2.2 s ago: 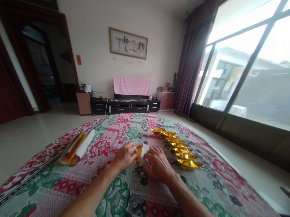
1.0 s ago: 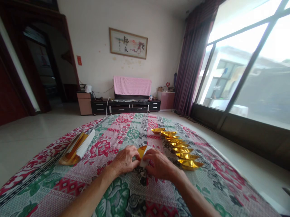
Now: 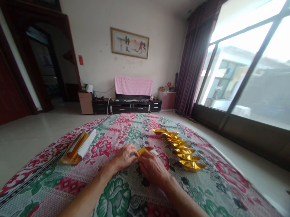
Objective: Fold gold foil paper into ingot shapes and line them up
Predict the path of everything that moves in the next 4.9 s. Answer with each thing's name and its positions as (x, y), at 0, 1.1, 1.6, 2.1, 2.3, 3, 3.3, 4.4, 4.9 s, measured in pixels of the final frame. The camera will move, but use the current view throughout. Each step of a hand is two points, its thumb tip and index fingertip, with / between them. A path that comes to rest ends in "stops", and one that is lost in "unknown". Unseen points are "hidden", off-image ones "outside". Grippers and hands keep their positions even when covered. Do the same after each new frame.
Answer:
right hand: (141, 163)/(140, 165) (144, 158)/(144, 161) (144, 158)/(144, 161) (144, 158)/(145, 161) (145, 158)/(145, 159) (143, 158)/(142, 160) (143, 159)/(142, 160) stops

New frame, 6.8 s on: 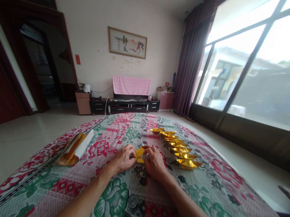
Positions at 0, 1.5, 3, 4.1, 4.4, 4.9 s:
left hand: (135, 159)/(135, 159) (135, 153)/(136, 157) (141, 160)/(143, 162) (139, 155)/(139, 158) (138, 155)/(139, 158) (139, 156)/(141, 157)

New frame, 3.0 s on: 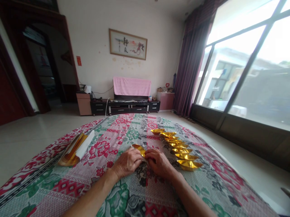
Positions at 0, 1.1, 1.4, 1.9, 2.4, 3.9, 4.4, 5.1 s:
left hand: (142, 160)/(143, 162) (139, 156)/(139, 159) (139, 156)/(139, 158) (140, 156)/(141, 157) (139, 156)/(141, 157) (132, 155)/(139, 155) (127, 151)/(130, 150) (131, 152)/(134, 151)

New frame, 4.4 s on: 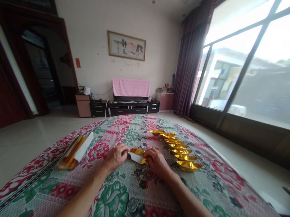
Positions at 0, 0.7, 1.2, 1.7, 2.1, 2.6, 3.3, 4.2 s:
left hand: (126, 153)/(129, 152) (131, 154)/(133, 152) (130, 159)/(134, 160) (131, 158)/(135, 161) (130, 158)/(136, 159) (134, 157)/(136, 157) (133, 156)/(136, 157) (134, 154)/(138, 149)
right hand: (150, 158)/(146, 159) (150, 162)/(146, 163) (151, 163)/(146, 162) (151, 164)/(147, 162) (152, 162)/(146, 161) (150, 161)/(145, 159) (149, 156)/(146, 159) (148, 154)/(147, 156)

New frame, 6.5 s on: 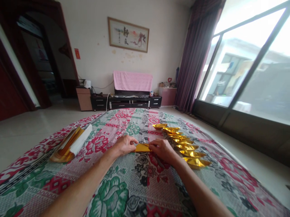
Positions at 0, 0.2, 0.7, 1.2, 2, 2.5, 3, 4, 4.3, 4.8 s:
left hand: (135, 148)/(138, 144) (135, 148)/(138, 144) (135, 147)/(138, 145) (136, 147)/(139, 143) (134, 148)/(138, 149) (134, 149)/(139, 150) (135, 148)/(138, 150) (138, 150)/(141, 154) stops

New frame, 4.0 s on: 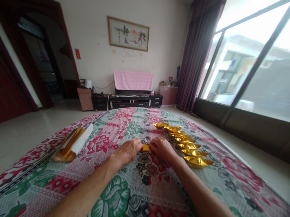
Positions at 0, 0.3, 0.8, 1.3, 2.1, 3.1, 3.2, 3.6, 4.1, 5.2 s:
left hand: (140, 149)/(142, 153) (136, 150)/(144, 152) (137, 150)/(144, 153) (137, 151)/(148, 150) (136, 151)/(149, 149) (134, 152)/(148, 148) (134, 152)/(147, 148) (135, 152)/(147, 149) stops
right hand: (151, 145)/(152, 148) (151, 145)/(151, 147) (151, 145)/(152, 148) (151, 145)/(151, 147) (151, 145)/(151, 147) (151, 144)/(152, 147) (152, 144)/(152, 147) (157, 142)/(154, 144) (156, 147)/(155, 148) (156, 146)/(155, 149)

